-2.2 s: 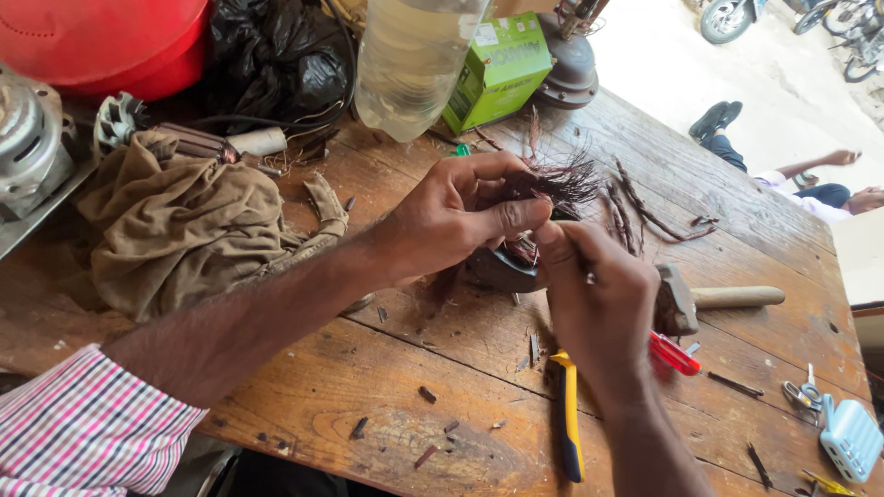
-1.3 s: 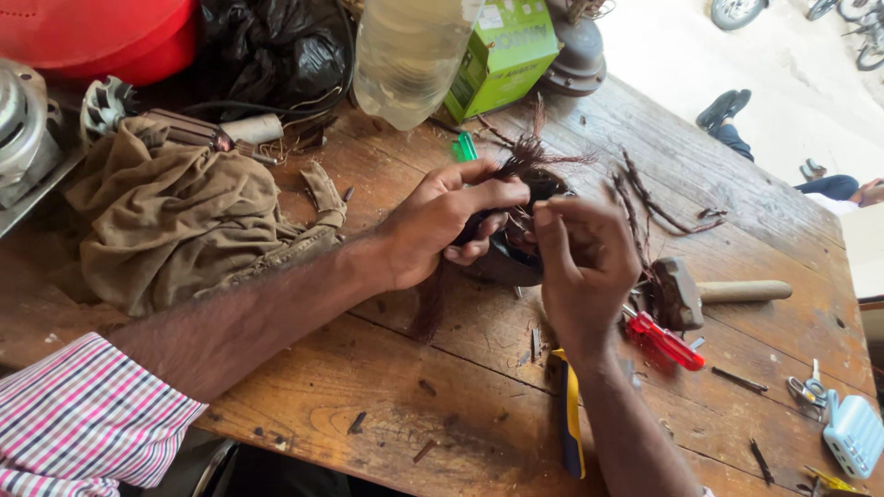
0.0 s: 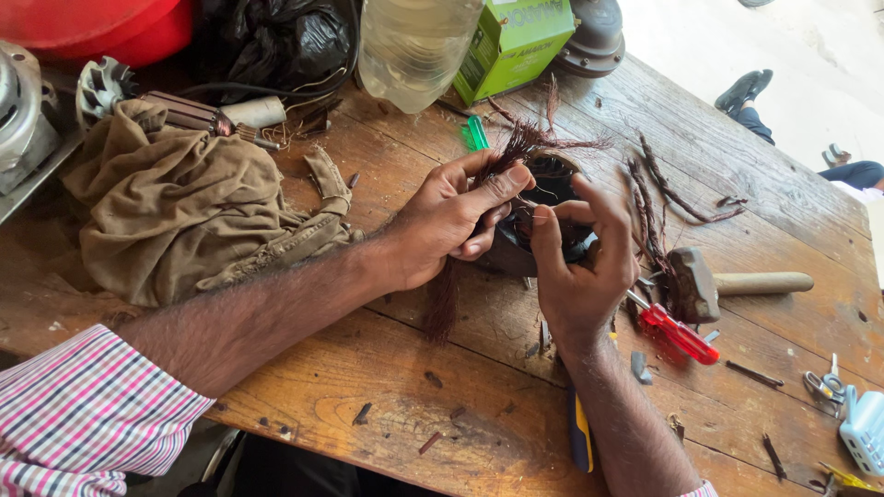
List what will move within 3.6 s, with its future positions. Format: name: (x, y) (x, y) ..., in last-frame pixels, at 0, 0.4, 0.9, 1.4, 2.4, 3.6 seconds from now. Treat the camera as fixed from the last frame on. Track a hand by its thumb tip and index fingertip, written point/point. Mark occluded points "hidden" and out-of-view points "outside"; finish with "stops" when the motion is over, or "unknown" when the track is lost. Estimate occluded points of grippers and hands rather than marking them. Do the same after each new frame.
bundle of copper wire strands: (478, 210) (478, 211) (481, 225) (474, 228) (488, 225) (473, 222)
left hand: (518, 170)/(524, 184) (522, 172)/(517, 186) (528, 189)/(530, 198) (513, 170)/(515, 195) (523, 182)/(521, 191) (518, 157)/(518, 177)
right hand: (540, 209)/(580, 180) (542, 211)/(582, 185) (545, 215)/(578, 195) (547, 217)/(557, 213) (541, 220)/(555, 204) (526, 219)/(543, 209)

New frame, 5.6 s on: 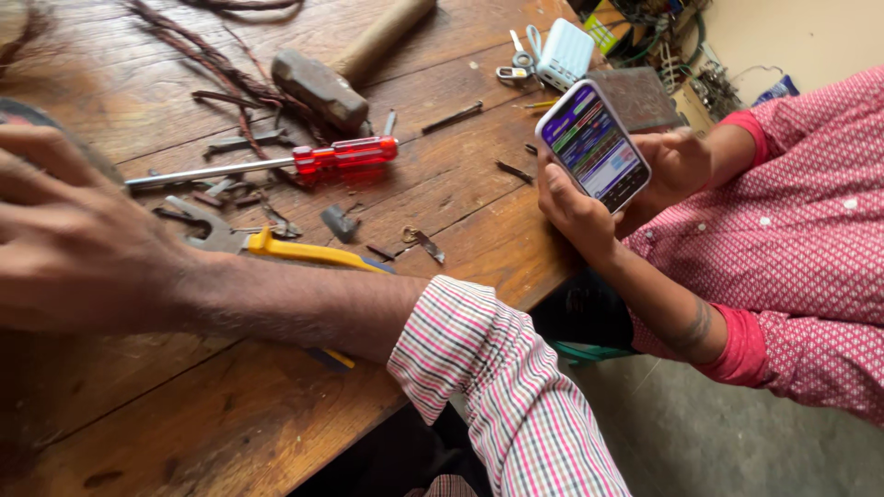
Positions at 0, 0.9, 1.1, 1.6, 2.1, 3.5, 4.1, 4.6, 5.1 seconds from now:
left hand: (66, 164)/(83, 171) outside outside outside outside outside outside outside outside
right hand: outside outside outside outside outside outside (22, 177)/(32, 169) (132, 61)/(87, 25) (16, 182)/(9, 141)

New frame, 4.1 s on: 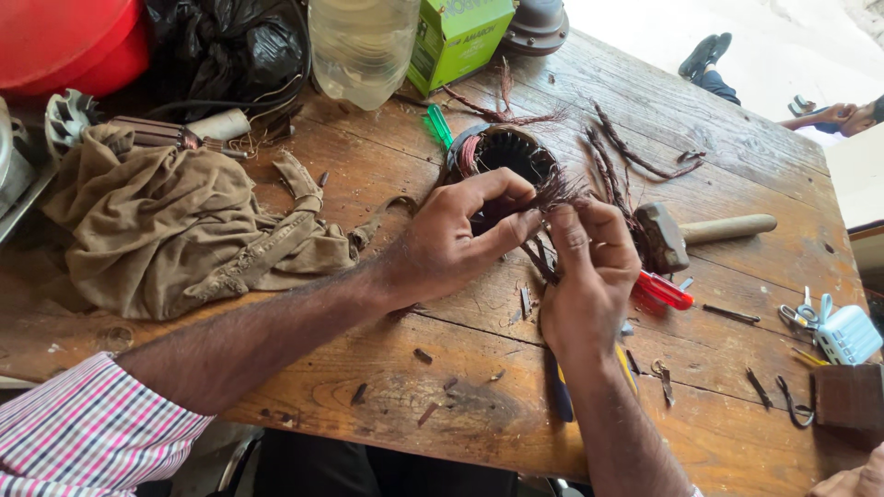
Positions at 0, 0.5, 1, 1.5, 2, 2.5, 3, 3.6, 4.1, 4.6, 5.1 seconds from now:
bundle of copper wire strands: (490, 228) (483, 214) (484, 217) (484, 219) (483, 215) (463, 213) (469, 214) (460, 218) (440, 185) (410, 212) (425, 196)
left hand: (537, 219)/(536, 206) (526, 199)/(522, 199) (527, 198)/(532, 206) (526, 196)/(529, 207) (526, 197)/(527, 207) (512, 186)/(515, 194) (517, 190)/(507, 180) (518, 205)/(506, 182) (506, 147)/(490, 126) (482, 143)/(467, 127) (465, 145)/(450, 142)
right hand: (567, 216)/(567, 214) (659, 202)/(644, 173) (563, 216)/(572, 197) (567, 214)/(600, 195) (570, 212)/(592, 203) (615, 234)/(595, 237) (508, 238)/(538, 204) (527, 233)/(530, 225) (425, 369)/(467, 341) unknown

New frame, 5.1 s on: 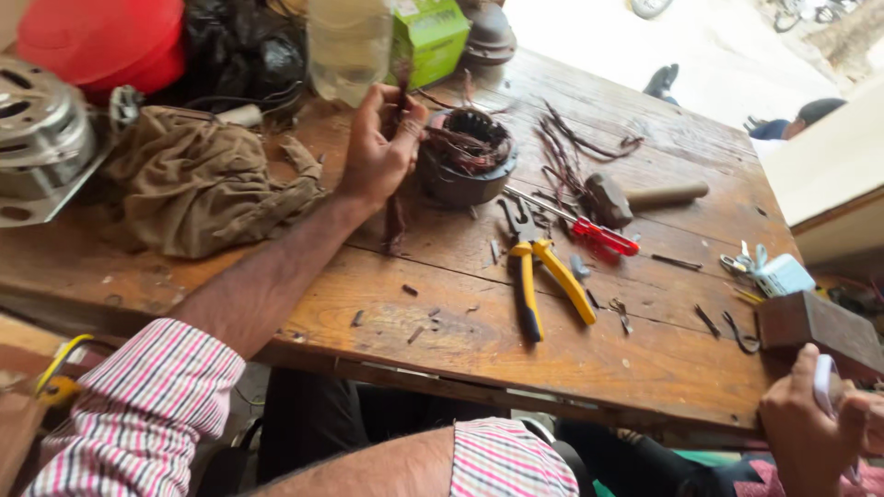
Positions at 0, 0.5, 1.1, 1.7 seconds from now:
black smartphone: (351, 341) (496, 303) (850, 416) outside
left hand: (425, 107)/(413, 107) (421, 106)/(410, 106) (419, 107)/(402, 104) (408, 98)/(396, 98)
right hand: outside/(794, 347) outside/(811, 312) (785, 452)/(797, 413) (826, 385)/outside

